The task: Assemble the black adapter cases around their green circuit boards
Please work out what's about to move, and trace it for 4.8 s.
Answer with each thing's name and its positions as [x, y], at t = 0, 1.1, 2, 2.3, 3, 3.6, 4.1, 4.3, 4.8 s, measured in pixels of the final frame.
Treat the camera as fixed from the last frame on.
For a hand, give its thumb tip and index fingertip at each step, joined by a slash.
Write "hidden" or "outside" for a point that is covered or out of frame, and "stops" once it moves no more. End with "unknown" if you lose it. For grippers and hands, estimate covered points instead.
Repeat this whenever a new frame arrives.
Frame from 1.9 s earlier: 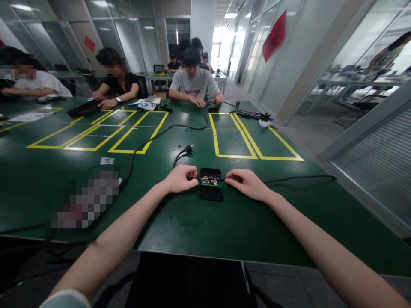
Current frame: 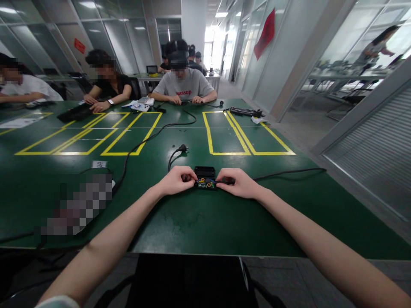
black adapter case cover: [205, 171] [206, 172] [207, 173] [206, 174] [206, 174] [205, 178] [203, 180] [205, 180] [208, 183]
left hand: [193, 182]/[196, 183] [201, 192]/[205, 166] [200, 192]/[207, 165] [200, 192]/[206, 165] [200, 191]/[207, 166] [201, 191]/[207, 174] [202, 190]/[205, 178] [203, 188]/[204, 177] [204, 192]/[204, 181]
right hand: [217, 186]/[218, 185] [217, 176]/[212, 177] [216, 178]/[210, 169] [215, 178]/[211, 171] [216, 176]/[214, 171] [214, 180]/[215, 178] [214, 187]/[210, 180] [213, 190]/[208, 178] [212, 191]/[206, 183]

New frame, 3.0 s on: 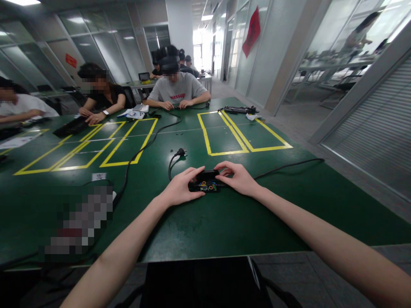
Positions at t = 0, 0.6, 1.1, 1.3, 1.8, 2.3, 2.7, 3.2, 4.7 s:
black adapter case base: [207, 191] [208, 191] [204, 190] [206, 188] [210, 190] [210, 188] [211, 189] [216, 188] [213, 186]
black adapter case cover: [206, 176] [205, 180] [203, 183] [205, 182] [209, 185] [210, 183] [211, 184] [215, 183] [213, 181]
left hand: [202, 194]/[206, 167] [202, 193]/[207, 176] [204, 192]/[205, 180] [205, 190]/[204, 179] [206, 194]/[205, 183] [209, 191]/[204, 185] [210, 191]/[207, 184] [213, 190]/[210, 182] [209, 188]/[214, 174]
right hand: [216, 177]/[214, 172] [215, 181]/[215, 179] [215, 188]/[211, 182] [215, 191]/[208, 180] [214, 192]/[207, 185] [211, 192]/[209, 185] [212, 192]/[208, 185] [215, 190]/[210, 182] [213, 178]/[213, 175]

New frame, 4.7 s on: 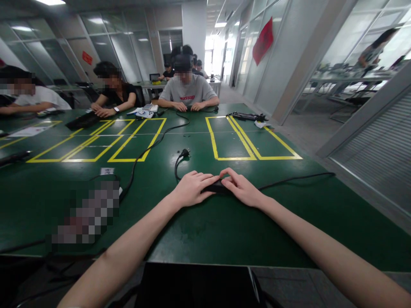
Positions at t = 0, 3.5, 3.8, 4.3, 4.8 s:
green circuit board with power cord: hidden hidden [239, 165] [211, 191] [213, 189]
black adapter case base: [218, 191] hidden [236, 170] [208, 200] [211, 201]
black adapter case cover: [218, 186] hidden [245, 163] [211, 183] [212, 180]
left hand: [214, 192]/[220, 178] [214, 193]/[215, 184] [215, 193]/[218, 179] [217, 204]/[213, 186] [213, 197]/[214, 180]

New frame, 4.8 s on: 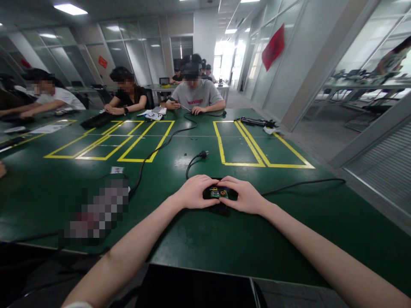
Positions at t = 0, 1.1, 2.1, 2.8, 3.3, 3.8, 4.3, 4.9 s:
black adapter case base: [218, 210] [218, 210] [218, 210] [219, 201] [218, 199] stops
left hand: [219, 202]/[221, 185] [208, 185]/[205, 184] [204, 195]/[207, 196] [206, 194]/[206, 194] [202, 193]/[205, 193] [203, 190]/[203, 193] [212, 199]/[211, 184] [211, 199]/[213, 175]
right hand: [220, 199]/[214, 188] [225, 192]/[222, 187] [224, 196]/[224, 199] [227, 194]/[226, 195] [228, 195]/[231, 197] [227, 191]/[231, 197] [223, 183]/[221, 179] [224, 185]/[224, 180]

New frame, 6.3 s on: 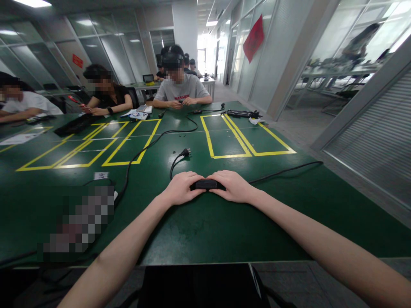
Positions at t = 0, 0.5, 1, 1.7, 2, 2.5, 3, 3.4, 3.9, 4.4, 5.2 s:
green circuit board with power cord: hidden hidden hidden hidden hidden hidden hidden [262, 151] hidden hidden [208, 194]
black adapter case base: [206, 188] [207, 189] [212, 190] [257, 146] [249, 153] [262, 150] [262, 152] [262, 155] [261, 155] [260, 154] [212, 204]
black adapter case cover: [206, 183] [207, 184] [212, 185] [256, 142] [249, 149] [262, 147] [262, 149] [267, 146] [272, 149] [267, 150] hidden
right hand: [210, 190]/[205, 184] [208, 191]/[207, 184] [212, 193]/[214, 185] [254, 146]/[262, 147] [247, 155]/[252, 153] [260, 151]/[267, 149] [259, 152]/[265, 150] [272, 146]/[271, 147] [260, 151]/[272, 143] [262, 152]/[266, 147] [212, 200]/[202, 192]

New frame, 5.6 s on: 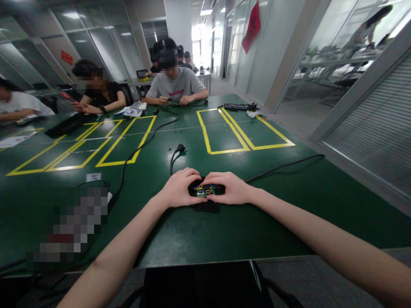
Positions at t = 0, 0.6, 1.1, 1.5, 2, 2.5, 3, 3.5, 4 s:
black adapter case base: [207, 207] [207, 207] [207, 207] [207, 207] [207, 207] [208, 199] stops
left hand: [206, 200]/[202, 184] [195, 188]/[196, 185] [191, 185]/[190, 187] [191, 184]/[189, 188] [193, 193]/[191, 196] [191, 192]/[190, 194] [195, 192]/[191, 193] stops
right hand: [208, 198]/[199, 189] [206, 192]/[204, 183] [208, 187]/[203, 181] [217, 182]/[217, 184] [217, 192]/[220, 192] [215, 193]/[218, 193] [216, 186]/[219, 191] [216, 188]/[221, 190] [210, 181]/[210, 184]

